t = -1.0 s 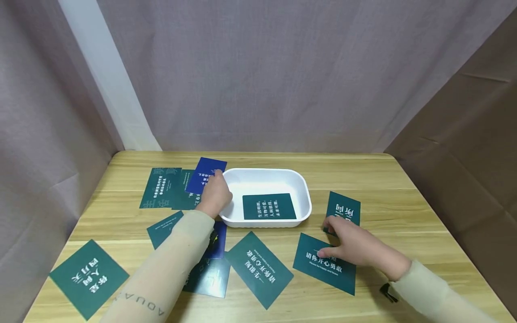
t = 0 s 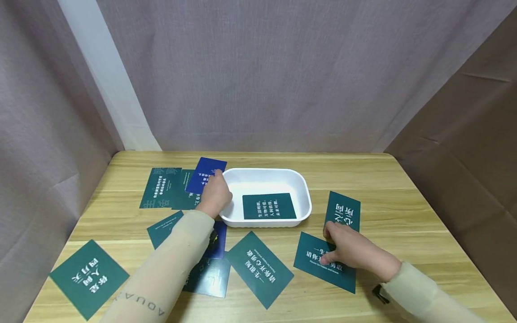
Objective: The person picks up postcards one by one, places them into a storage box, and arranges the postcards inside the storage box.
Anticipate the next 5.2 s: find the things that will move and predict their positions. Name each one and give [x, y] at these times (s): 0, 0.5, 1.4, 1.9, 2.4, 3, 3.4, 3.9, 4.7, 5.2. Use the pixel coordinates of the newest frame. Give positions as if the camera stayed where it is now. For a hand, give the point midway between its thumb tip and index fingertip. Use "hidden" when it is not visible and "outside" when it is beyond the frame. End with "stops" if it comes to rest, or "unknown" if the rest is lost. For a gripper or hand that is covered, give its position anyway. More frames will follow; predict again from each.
green postcard with two lines of white text: [325, 262] [325, 262] [325, 261] [327, 248] [322, 229] [303, 201] [288, 182] [272, 196] [270, 201] [269, 206]
right hand: [329, 248] [329, 249] [329, 250] [333, 232] [330, 215] [315, 188] [304, 173] [281, 185] [274, 191] [272, 197]

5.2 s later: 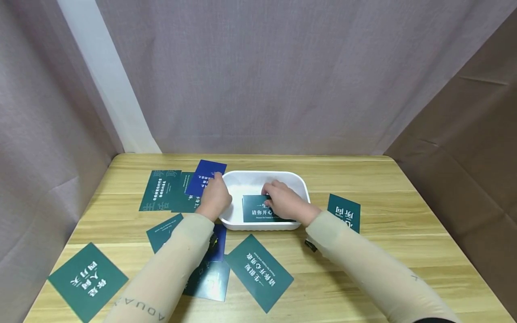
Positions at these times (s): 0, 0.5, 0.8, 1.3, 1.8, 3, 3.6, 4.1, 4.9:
right hand: [272, 199] [271, 201] [272, 201] [273, 200] [293, 180] [351, 211] [349, 211] [355, 212] [360, 217]

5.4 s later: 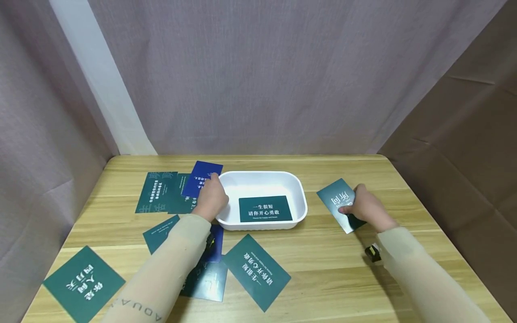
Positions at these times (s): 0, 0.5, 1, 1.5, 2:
green postcard with four large white characters: [343, 205] [343, 201] [342, 180] [333, 166] hidden
right hand: [354, 202] [358, 188] [358, 170] [350, 157] unknown

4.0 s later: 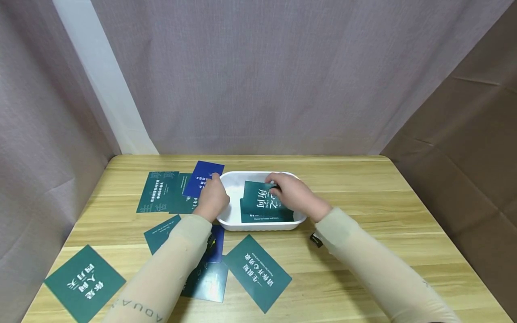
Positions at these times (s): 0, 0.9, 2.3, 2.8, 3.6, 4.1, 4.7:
green postcard with four large white characters: [269, 197] [267, 205] stops
right hand: [275, 187] [272, 195] [271, 199] [272, 194] [287, 215] [279, 246] [275, 258]

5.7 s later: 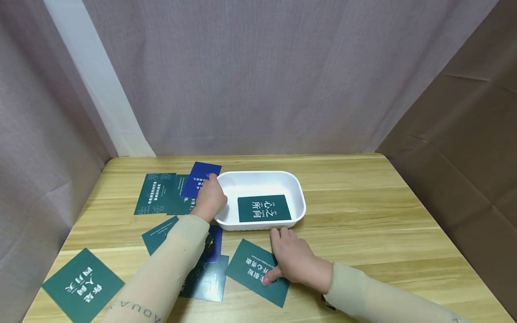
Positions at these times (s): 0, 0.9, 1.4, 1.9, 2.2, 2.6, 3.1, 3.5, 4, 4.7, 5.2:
green postcard with two lines of white text: [261, 272] [262, 272] [264, 272] [265, 266] [266, 264] [268, 254] [273, 229] [275, 211] [274, 187] [263, 199] [264, 205]
right hand: [277, 260] [278, 267] [279, 266] [279, 257] [280, 248] [285, 237] [292, 215] [295, 197] [295, 178] [279, 187] [277, 193]

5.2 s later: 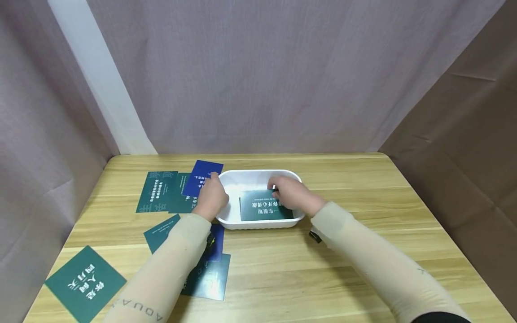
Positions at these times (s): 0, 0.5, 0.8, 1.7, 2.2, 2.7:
right hand: [279, 193] [278, 196] [279, 197] [279, 198] [282, 181] unknown

